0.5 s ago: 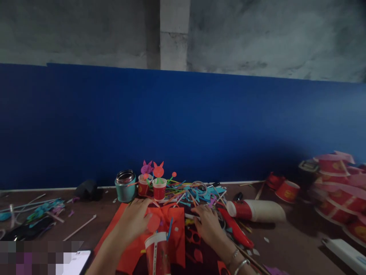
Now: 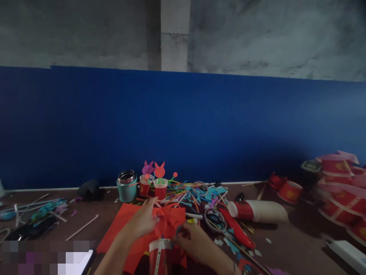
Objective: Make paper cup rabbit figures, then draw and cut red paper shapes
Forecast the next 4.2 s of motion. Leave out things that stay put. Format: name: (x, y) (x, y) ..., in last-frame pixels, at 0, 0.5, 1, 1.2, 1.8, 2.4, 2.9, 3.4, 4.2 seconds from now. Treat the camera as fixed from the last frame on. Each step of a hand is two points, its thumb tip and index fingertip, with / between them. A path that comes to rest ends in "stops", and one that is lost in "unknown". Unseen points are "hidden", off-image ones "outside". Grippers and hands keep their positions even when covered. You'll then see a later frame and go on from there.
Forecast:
right hand: (175, 239)/(176, 241) (193, 230)/(190, 236) (202, 253)/(200, 245) (203, 249)/(201, 245) (203, 233)/(195, 230) (208, 238)/(198, 240) (199, 234)/(198, 231) (192, 223)/(192, 226) (209, 215)/(206, 218)

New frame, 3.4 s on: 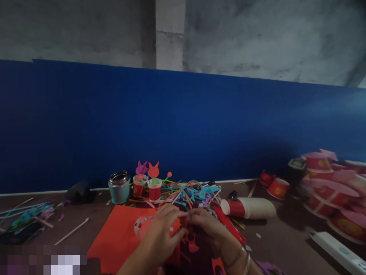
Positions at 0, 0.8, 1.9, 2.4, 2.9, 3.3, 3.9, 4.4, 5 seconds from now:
left hand: (185, 229)/(189, 217) (169, 216)/(177, 208) (167, 215)/(175, 207) (167, 217)/(175, 207) (172, 217)/(177, 208) (173, 216)/(176, 201) (143, 223)/(149, 206) (162, 220)/(168, 204) (170, 224)/(173, 210)
right hand: (186, 222)/(186, 225) (203, 214)/(199, 216) (189, 223)/(187, 221) (193, 217)/(190, 218) (189, 208)/(187, 214) (180, 214)/(184, 220) (184, 211)/(187, 215) (194, 216)/(190, 216) (199, 239)/(195, 236)

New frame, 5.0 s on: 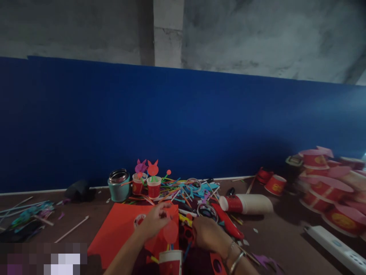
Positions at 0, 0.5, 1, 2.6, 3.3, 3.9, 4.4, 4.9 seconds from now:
small red paper ear cutout: (165, 212) (173, 213) (175, 212) (166, 206) hidden hidden hidden (171, 218)
left hand: (169, 220)/(172, 207) (173, 221)/(176, 206) (178, 210)/(179, 216) (170, 203)/(170, 209) (157, 213)/(156, 217) (159, 218)/(162, 222) (160, 215)/(162, 220) (170, 223)/(172, 225)
right hand: (198, 235)/(194, 232) (188, 212)/(188, 210) (195, 206)/(192, 208) (208, 210)/(204, 212) (213, 208)/(209, 211) (210, 209)/(207, 213) (210, 212)/(206, 214) (204, 215)/(200, 217)

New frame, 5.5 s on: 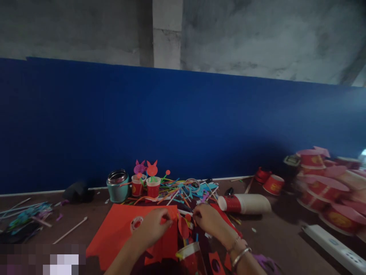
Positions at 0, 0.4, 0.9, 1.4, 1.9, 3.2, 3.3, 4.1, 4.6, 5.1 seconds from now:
red paper cup rabbit figure with round head: (192, 259) (182, 265) (177, 267) stops
small red paper ear cutout: (171, 218) (167, 212) (164, 209) (162, 206) (159, 203) (177, 212) (177, 212) (168, 201) (174, 206) (175, 209)
left hand: (170, 222)/(171, 224) (170, 210)/(169, 216) (167, 211)/(165, 211) (165, 202)/(165, 202) (157, 203)/(158, 199) (177, 212)/(178, 215) (178, 212)/(178, 215) (165, 196)/(173, 203) (169, 195)/(182, 208) (171, 199)/(184, 202)
right hand: (198, 217)/(193, 221) (197, 266)/(187, 253) (190, 238)/(183, 237) (208, 209)/(206, 212) (211, 221)/(206, 221) (182, 212)/(182, 218) (183, 212)/(183, 218) (201, 211)/(202, 214) (184, 203)/(186, 210) (179, 216)/(181, 202)

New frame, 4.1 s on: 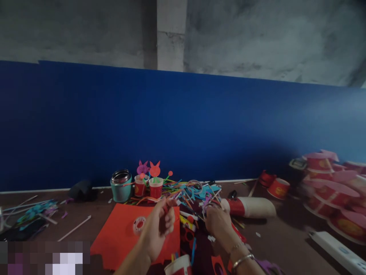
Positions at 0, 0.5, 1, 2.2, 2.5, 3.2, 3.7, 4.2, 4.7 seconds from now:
small red paper ear cutout: (171, 202) (177, 208) (177, 210) (179, 210) stops
left hand: (168, 197)/(176, 204) (172, 196)/(184, 210) (174, 200)/(186, 204) (178, 211)/(179, 215) (178, 211)/(180, 216) (179, 210)/(180, 216) (180, 211)/(179, 218) (178, 208)/(177, 217) (178, 210)/(180, 214)
right hand: (204, 214)/(204, 216) (187, 205)/(189, 212) (182, 218)/(184, 203) (184, 208)/(187, 213) (184, 212)/(185, 216) (182, 211)/(183, 209) (182, 214)/(184, 219) (182, 212)/(182, 205) (182, 211)/(181, 217)

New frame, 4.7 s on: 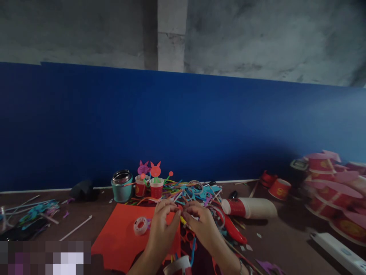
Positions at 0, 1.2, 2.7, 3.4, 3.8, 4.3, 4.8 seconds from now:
small red paper ear cutout: (181, 210) (181, 211) (178, 214) (175, 220) stops
left hand: (179, 210)/(181, 215) (180, 212)/(181, 217) (178, 216)/(176, 220) (169, 235)/(174, 203) stops
right hand: (182, 212)/(181, 218) (184, 213)/(182, 220) (182, 215)/(179, 218) (180, 223)/(177, 226) (180, 225)/(177, 228) (179, 225)/(179, 227) (179, 228)/(182, 228)

